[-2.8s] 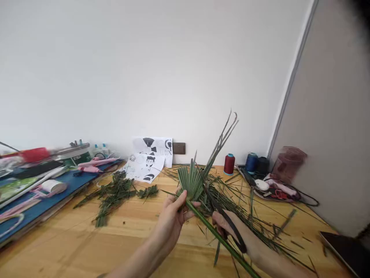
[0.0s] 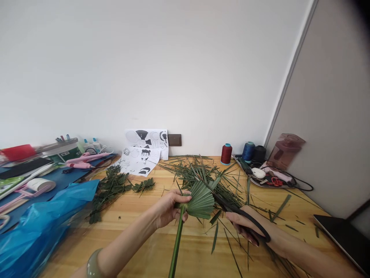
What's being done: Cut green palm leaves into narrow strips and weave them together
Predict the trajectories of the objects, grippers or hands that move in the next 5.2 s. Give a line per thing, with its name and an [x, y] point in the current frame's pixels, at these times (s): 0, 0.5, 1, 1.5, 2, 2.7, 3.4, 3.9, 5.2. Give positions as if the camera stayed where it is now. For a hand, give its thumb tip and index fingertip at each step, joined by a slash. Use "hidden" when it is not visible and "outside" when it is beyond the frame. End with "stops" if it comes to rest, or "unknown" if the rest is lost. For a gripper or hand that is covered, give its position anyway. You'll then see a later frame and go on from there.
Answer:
fan-shaped palm leaf with stem: [190, 205] [185, 216] [182, 218] [183, 220] [175, 217] [168, 192] stops
large black scissors: [236, 214] [230, 218] [226, 220] [226, 222] [226, 221] [249, 180] [232, 188] [235, 198] [235, 198]
blue plastic bag: [45, 225] [45, 225] [45, 225] [45, 225] [45, 225] [45, 225] [45, 225] [76, 191] [202, 181]
left hand: [192, 199]/[193, 197] [190, 208]/[192, 207] [187, 208]/[190, 207] [189, 211]/[192, 211] [182, 205]/[183, 208] [183, 174]/[185, 169] [87, 211]/[90, 190] [30, 131]/[44, 153] [103, 151]/[106, 159]
right hand: [227, 211]/[239, 231] [225, 224]/[240, 242] [220, 228]/[237, 243] [220, 229]/[236, 246] [225, 230]/[239, 249] [247, 187]/[251, 200] [238, 190]/[239, 188] [168, 181]/[166, 164] [215, 136]/[209, 139]

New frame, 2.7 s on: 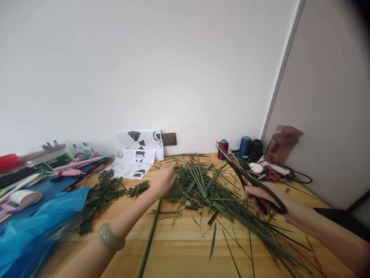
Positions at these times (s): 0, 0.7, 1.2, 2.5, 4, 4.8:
large black scissors: [245, 178] [229, 186] [233, 195] stops
blue plastic bag: [38, 228] [38, 228] [40, 209] [198, 181] hidden [152, 227]
left hand: [177, 175]/[180, 169] [71, 224]/[74, 201] outside [78, 158]/[84, 167] unknown
right hand: [244, 185]/[249, 199] [235, 188]/[237, 185] [154, 188]/[155, 167] [207, 132]/[202, 137] [165, 164]/[164, 165] [167, 157]/[163, 176]

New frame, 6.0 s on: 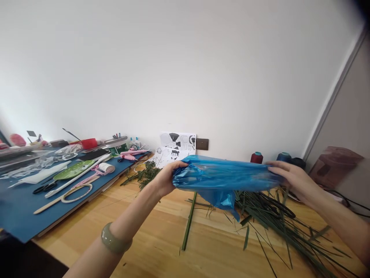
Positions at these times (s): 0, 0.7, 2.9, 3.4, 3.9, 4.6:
blue plastic bag: [223, 179] [194, 158] hidden [220, 187] [182, 219] hidden
large bunch of woven leaf pieces: [146, 175] [146, 175] [146, 175] [146, 175] [146, 175] [155, 173]
left hand: [185, 163]/[185, 165] [170, 147]/[177, 147] unknown
right hand: [269, 170]/[265, 164] [191, 210]/[189, 212] unknown

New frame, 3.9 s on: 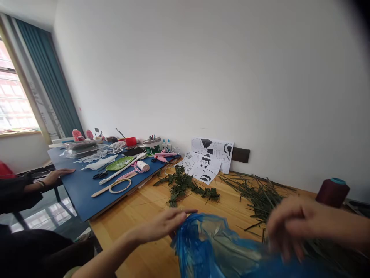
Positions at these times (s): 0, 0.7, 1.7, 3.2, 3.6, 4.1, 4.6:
blue plastic bag: [223, 251] hidden hidden [242, 219] [244, 222] [246, 212] [241, 200]
large bunch of woven leaf pieces: [180, 184] [186, 181] [220, 182] [239, 199] [241, 203] [238, 176] [238, 176]
woven leaf piece: hidden hidden [195, 171] [195, 171] [195, 171] [221, 164] hidden
left hand: [187, 214]/[197, 211] [189, 196]/[181, 176] [210, 207]/[218, 197] [236, 177]/[232, 166] [223, 176]/[223, 174] [220, 165]/[220, 167] [216, 163]/[214, 160]
right hand: [264, 201]/[254, 212] [196, 187]/[201, 174] [220, 176]/[217, 177] [246, 190]/[243, 189] [241, 194]/[241, 195] [247, 226]/[282, 226] [264, 214]/[273, 216]

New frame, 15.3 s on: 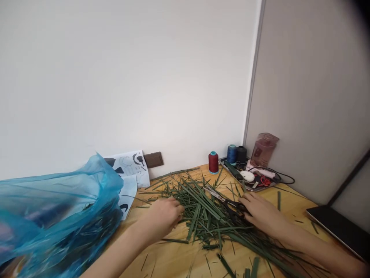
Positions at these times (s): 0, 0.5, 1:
large black scissors: [230, 205] [254, 199] [256, 172]
left hand: [183, 215]/[183, 218] [211, 174]/[210, 169] [237, 194]/[233, 182]
right hand: [247, 213]/[239, 207] [259, 201]/[250, 201] [260, 178]/[259, 177]

